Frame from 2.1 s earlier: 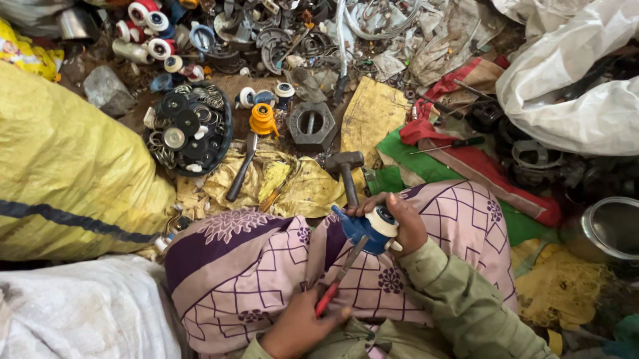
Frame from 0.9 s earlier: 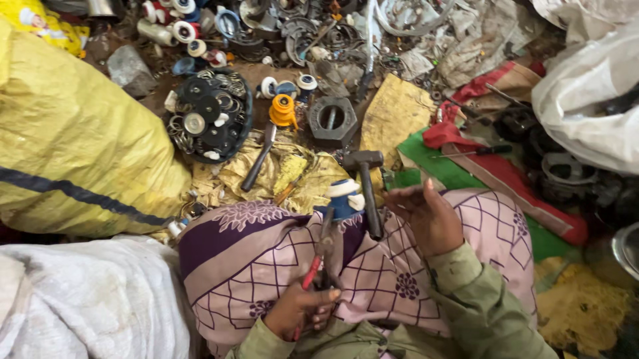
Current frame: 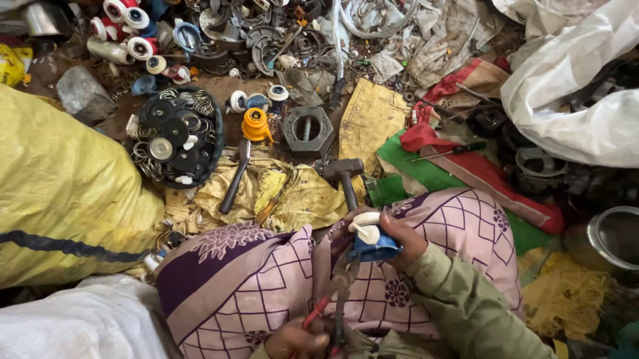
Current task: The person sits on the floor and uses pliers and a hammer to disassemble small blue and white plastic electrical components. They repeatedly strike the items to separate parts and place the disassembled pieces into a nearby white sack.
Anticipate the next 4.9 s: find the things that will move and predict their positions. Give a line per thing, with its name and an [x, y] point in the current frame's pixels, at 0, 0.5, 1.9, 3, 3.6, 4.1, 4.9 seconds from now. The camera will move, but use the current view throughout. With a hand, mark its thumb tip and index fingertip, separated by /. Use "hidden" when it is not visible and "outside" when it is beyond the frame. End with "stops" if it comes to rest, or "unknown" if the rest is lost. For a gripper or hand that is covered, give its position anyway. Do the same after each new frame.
blue and white plastic component: [371, 239] [372, 219] [365, 223] [306, 137] stops
red-handled pliers: [334, 292] [320, 278] [335, 273] [295, 161] [304, 157] stops
hammer: [345, 179] [345, 179] [345, 179] [359, 176] [372, 156] [411, 65] [480, 26]
left hand: [318, 310]/[344, 326] [329, 315]/[326, 281] [336, 303]/[312, 295] [291, 181]/[288, 179] [299, 170]/[297, 172] [305, 173]/[298, 173] [308, 182]/[298, 173]
right hand: [387, 217]/[352, 224] [381, 200]/[368, 197] [392, 205]/[370, 198] [372, 193]/[369, 196] [377, 193]/[377, 192] [484, 22]/[454, 57] [443, 108]/[428, 120]

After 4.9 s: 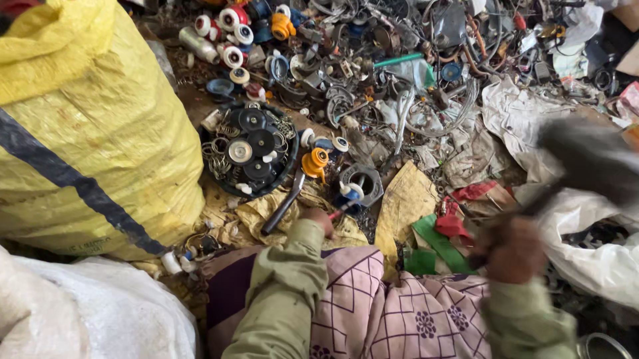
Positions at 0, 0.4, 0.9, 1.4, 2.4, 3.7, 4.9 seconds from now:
blue and white plastic component: [349, 197] [351, 199] [371, 259] [342, 203] [344, 201] [346, 208] [346, 207]
red-handled pliers: [335, 214] [336, 215] [346, 252] [316, 216] [324, 218] [326, 226] [328, 223]
hammer: [564, 179] [600, 179] [369, 203] [400, 237] [485, 178] [541, 178] [417, 208]
left hand: [334, 238]/[323, 226] [326, 227]/[321, 226] [337, 247]/[328, 244] [312, 235]/[296, 226] [320, 237]/[306, 232] [319, 235]/[309, 235] [317, 229]/[310, 235]
right hand: [516, 223]/[494, 227] outside/[585, 204] [377, 233]/[382, 251] [395, 250]/[394, 269] [470, 228]/[455, 242] [583, 187]/[546, 183] [405, 207]/[409, 221]

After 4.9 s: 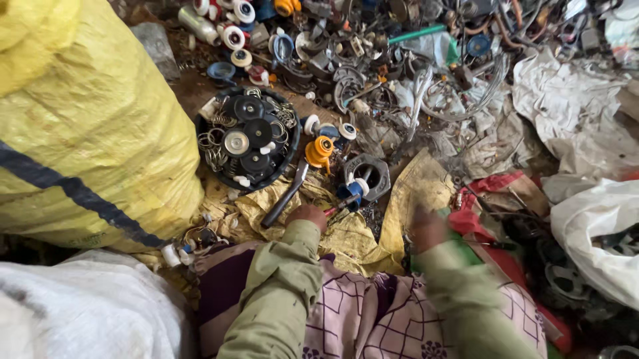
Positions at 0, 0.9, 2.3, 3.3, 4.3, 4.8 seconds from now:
hammer: [427, 197] hidden [382, 198] [481, 192] [577, 188] [513, 175]
left hand: [322, 215]/[315, 220] [336, 217]/[316, 216] [330, 219]/[316, 224] [336, 217]/[318, 223] [333, 217]/[316, 225] [335, 212]/[317, 219]

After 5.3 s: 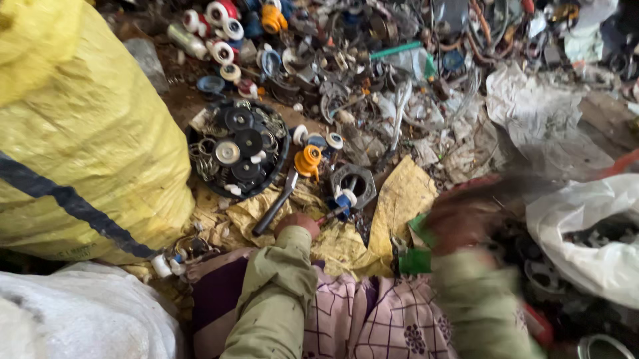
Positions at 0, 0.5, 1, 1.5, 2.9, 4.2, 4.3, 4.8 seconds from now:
blue and white plastic component: [344, 202] [337, 205] [325, 201] [303, 196] [343, 217] [347, 224] [349, 219] [340, 213]
red-handled pliers: [324, 219] [316, 221] [303, 221] [280, 219] [317, 219] [314, 225] [314, 222] [310, 217]
hammer: [524, 187] [405, 206] [396, 232] [391, 234] [399, 238] [376, 203] [391, 197] [441, 204]
left hand: [320, 222]/[304, 229] [324, 229]/[300, 222] [301, 227]/[284, 213] [276, 228]/[266, 213] [321, 226]/[298, 223] [317, 231]/[291, 225] [315, 228]/[291, 224] [309, 229]/[289, 223]
right hand: [439, 197]/[440, 210] [405, 240]/[401, 257] [382, 240]/[386, 253] [376, 236]/[381, 248] [389, 241]/[397, 258] [380, 235]/[383, 253] [392, 233]/[392, 250] [427, 238]/[417, 248]

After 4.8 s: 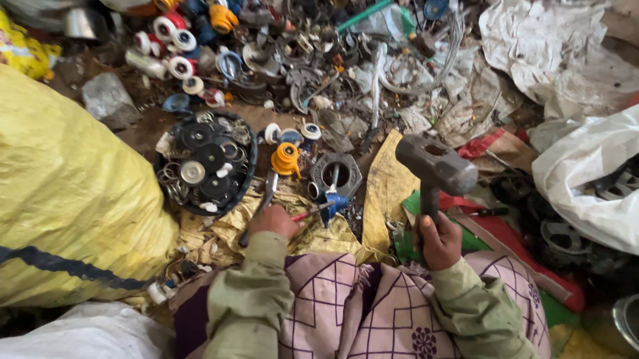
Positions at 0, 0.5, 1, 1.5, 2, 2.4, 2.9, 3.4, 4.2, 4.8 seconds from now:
blue and white plastic component: [333, 204] [336, 211] [339, 213] [344, 214] [341, 209] [347, 224] [312, 191] [315, 170] [356, 215] [346, 223]
red-handled pliers: [306, 213] [309, 219] [309, 220] [315, 219] [313, 217] [316, 239] [302, 221] [281, 212] [306, 247] [295, 247]
hammer: [434, 177] [406, 190] [399, 207] [383, 180] [462, 161] [432, 173] [429, 170] [397, 198] stops
left hand: [305, 226]/[286, 223] [308, 232]/[288, 228] [305, 230]/[284, 224] [313, 227]/[294, 223] [310, 227]/[290, 222] [309, 247]/[290, 236] [284, 226]/[279, 217] [271, 238]/[262, 218] [283, 270]/[284, 239] [273, 272]/[271, 244]
right hand: [424, 217]/[417, 227] [405, 226]/[407, 232] [389, 227]/[388, 216] [394, 215]/[395, 230] [437, 211]/[423, 217] [423, 217]/[415, 229] [421, 210]/[414, 226] [374, 219]/[386, 224] [365, 209]/[357, 214] [370, 218]/[369, 212]

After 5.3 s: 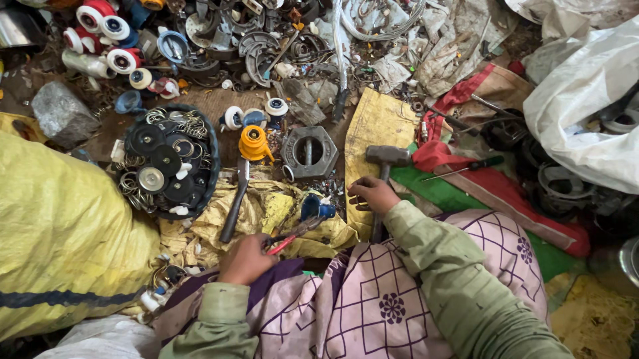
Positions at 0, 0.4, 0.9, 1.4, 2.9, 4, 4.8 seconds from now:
red-handled pliers: [291, 235] [303, 235] [277, 214] [284, 224] hidden hidden hidden
left hand: [277, 260]/[268, 240] [286, 251]/[280, 243] [272, 231]/[266, 237] [286, 233]/[269, 232] [439, 158]/[429, 117] [328, 281]/[303, 257] outside
right hand: [351, 187]/[351, 188] [345, 193]/[347, 195] [371, 164]/[371, 167] [368, 166]/[369, 169] [338, 171]/[340, 175] [371, 209]/[322, 216] [370, 185]/[342, 198]

